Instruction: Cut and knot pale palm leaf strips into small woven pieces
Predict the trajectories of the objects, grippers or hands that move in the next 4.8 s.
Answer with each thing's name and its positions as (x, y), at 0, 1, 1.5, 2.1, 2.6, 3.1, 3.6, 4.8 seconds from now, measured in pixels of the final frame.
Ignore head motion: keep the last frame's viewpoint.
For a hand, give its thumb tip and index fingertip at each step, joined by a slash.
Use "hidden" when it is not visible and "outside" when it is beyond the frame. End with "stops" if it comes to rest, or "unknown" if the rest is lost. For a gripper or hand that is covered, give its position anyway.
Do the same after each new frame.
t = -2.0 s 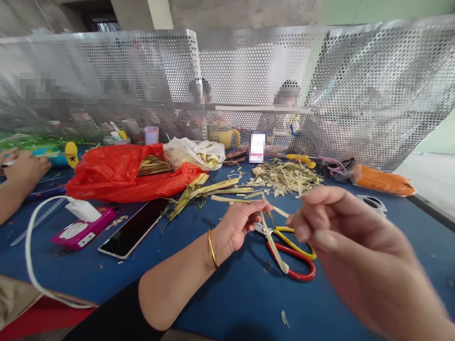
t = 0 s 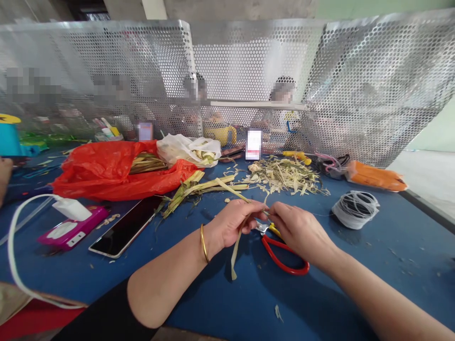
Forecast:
knotted pale palm leaf strips: (263, 212) (270, 224) (275, 230) (276, 234) (277, 231) (270, 228) (265, 219) (264, 212)
left hand: (270, 205)/(269, 213) (278, 213)/(276, 228) (287, 228)/(276, 239) (290, 245)/(289, 259) (289, 230)/(291, 254) (283, 221)/(279, 238) (276, 214)/(270, 231) (273, 211)/(276, 213)
right hand: (274, 215)/(275, 223) (276, 206)/(276, 216) (274, 204)/(282, 220) (269, 211)/(279, 223) (276, 204)/(279, 215) (276, 203)/(273, 219) (276, 211)/(278, 223) (271, 238)/(262, 238)

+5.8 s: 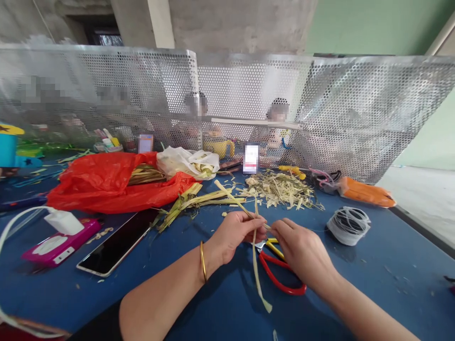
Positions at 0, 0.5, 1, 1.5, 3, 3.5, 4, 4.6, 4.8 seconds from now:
knotted pale palm leaf strips: (257, 222) (260, 223) (271, 238) (272, 243) (276, 251) (260, 222) (258, 222) (258, 227) (258, 227)
left hand: (268, 220)/(267, 224) (267, 219)/(267, 228) (279, 240)/(276, 249) (280, 240)/(275, 250) (284, 243)/(285, 266) (269, 220)/(269, 217) (265, 222)/(266, 218) (264, 221)/(266, 221) (268, 224)/(269, 225)
right hand: (275, 229)/(276, 238) (277, 227)/(283, 244) (273, 226)/(270, 234) (268, 225)/(276, 237) (275, 220)/(272, 229) (265, 243)/(271, 246) (264, 248)/(270, 263) (260, 253)/(263, 267) (269, 241)/(267, 245)

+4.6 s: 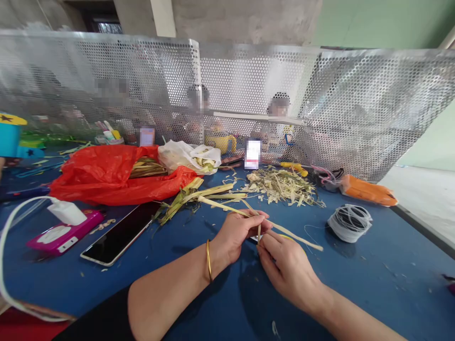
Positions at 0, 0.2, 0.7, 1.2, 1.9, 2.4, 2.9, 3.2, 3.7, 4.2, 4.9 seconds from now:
knotted pale palm leaf strips: (259, 222) (259, 222) (275, 236) (265, 220) (279, 218) (262, 215) (262, 218) (261, 218) (261, 220) (263, 229) (268, 222)
left hand: (266, 216)/(267, 216) (270, 219)/(270, 220) (284, 239)/(281, 247) (267, 214)/(275, 223) (279, 225)/(277, 214) (269, 214)/(268, 210) (266, 212)/(264, 220) (265, 214)/(265, 220) (267, 215)/(265, 220) (271, 228)/(267, 234) (276, 229)/(276, 225)
right hand: (261, 247)/(264, 261) (271, 235)/(269, 239) (275, 218)/(277, 230) (271, 222)/(269, 226) (289, 213)/(283, 217) (270, 230)/(276, 237) (276, 231)/(283, 244) (275, 234)/(279, 246) (278, 225)/(274, 219) (281, 222)/(284, 232) (263, 250)/(252, 241)

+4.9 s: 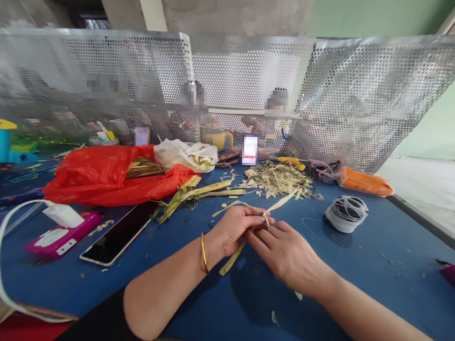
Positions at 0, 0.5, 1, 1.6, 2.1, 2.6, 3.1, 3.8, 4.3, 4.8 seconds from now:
knotted pale palm leaf strips: (265, 216) (264, 220) (263, 215) (263, 225) (275, 238) (271, 233) (267, 234) (275, 251) (248, 216) (250, 213)
left hand: (273, 222)/(273, 219) (273, 225)/(271, 221) (268, 215)/(271, 214) (276, 225)/(273, 225) (289, 249)/(284, 259) (279, 227)/(279, 245) (277, 235)/(274, 242) (283, 248)/(282, 265) (252, 208)/(260, 216) (252, 204)/(262, 212)
right hand: (260, 243)/(250, 235) (254, 257)/(257, 262) (257, 248)/(253, 245) (272, 221)/(272, 222) (268, 221)/(275, 227) (277, 211)/(278, 227) (282, 230)/(291, 241) (262, 224)/(269, 232) (259, 253)/(259, 260) (261, 248)/(262, 258)

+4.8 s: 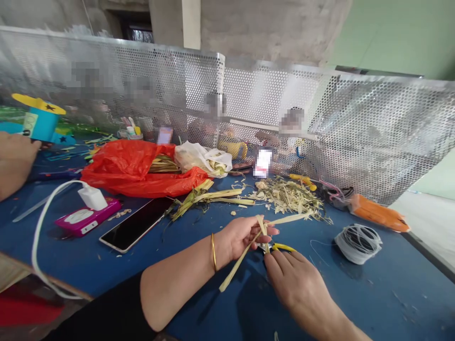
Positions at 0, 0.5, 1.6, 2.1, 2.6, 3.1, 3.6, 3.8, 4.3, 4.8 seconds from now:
knotted pale palm leaf strips: (262, 225) (262, 225) (272, 233) (278, 232) (265, 223) (279, 235) (281, 237) (278, 230) (275, 233) (280, 234)
left hand: (264, 217)/(274, 227) (263, 214)/(272, 223) (274, 220)/(281, 231) (283, 239)/(290, 237) (273, 222)/(270, 218) (289, 243)/(284, 241) (293, 254)/(287, 255) (283, 240)/(282, 244) (277, 235)/(275, 231) (280, 236)/(280, 237)
right hand: (271, 262)/(270, 274) (274, 261)/(270, 266) (283, 243)/(277, 244) (287, 228)/(285, 238) (277, 242)/(273, 236) (291, 236)/(285, 240) (285, 234)/(292, 248) (283, 232)/(286, 246) (286, 244)/(283, 241) (295, 233)/(298, 248)

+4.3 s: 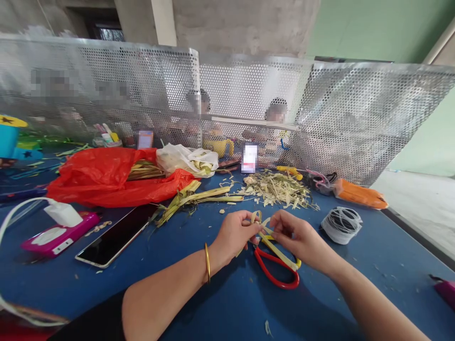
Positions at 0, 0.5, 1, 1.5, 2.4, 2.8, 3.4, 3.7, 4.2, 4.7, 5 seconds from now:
knotted pale palm leaf strips: (260, 225) (264, 226) (266, 229) (271, 236) (274, 251) (264, 236) (259, 227) (255, 223) (255, 223) (259, 222) (259, 221)
left hand: (263, 226)/(261, 223) (265, 228)/(266, 228) (268, 236)/(271, 241) (267, 244)/(274, 252) (285, 256)/(280, 267) (272, 236)/(269, 246) (268, 229)/(267, 236) (267, 220)/(262, 232) (266, 221)/(267, 228) (267, 221)/(263, 226) (267, 221)/(260, 227)
right hand: (271, 235)/(269, 232) (276, 223)/(281, 237) (271, 228)/(281, 243) (270, 232)/(271, 236) (280, 210)/(279, 221) (271, 224)/(277, 240) (280, 217)/(275, 214) (257, 248)/(251, 246) (254, 274)/(251, 276) (265, 229)/(269, 240) (265, 232)/(275, 250)

